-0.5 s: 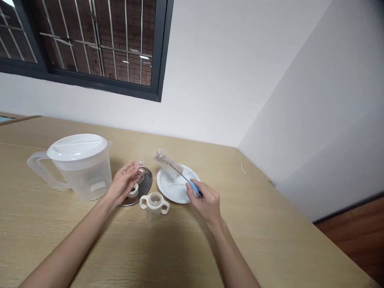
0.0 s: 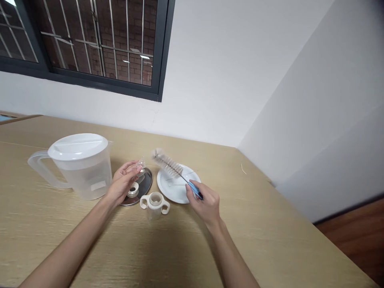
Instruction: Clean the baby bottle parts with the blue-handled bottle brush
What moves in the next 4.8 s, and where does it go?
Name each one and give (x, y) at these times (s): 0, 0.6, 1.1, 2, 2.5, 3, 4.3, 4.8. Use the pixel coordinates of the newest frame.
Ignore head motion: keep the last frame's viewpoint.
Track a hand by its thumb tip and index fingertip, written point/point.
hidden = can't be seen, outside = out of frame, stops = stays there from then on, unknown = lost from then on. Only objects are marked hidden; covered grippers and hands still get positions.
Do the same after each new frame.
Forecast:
left hand: (141, 167)/(138, 162) (141, 169)/(138, 163) (143, 171)/(139, 162) (143, 176)/(140, 164) (142, 175)/(141, 165) (143, 171)/(137, 162) (144, 172)/(140, 163) (144, 176)/(138, 162)

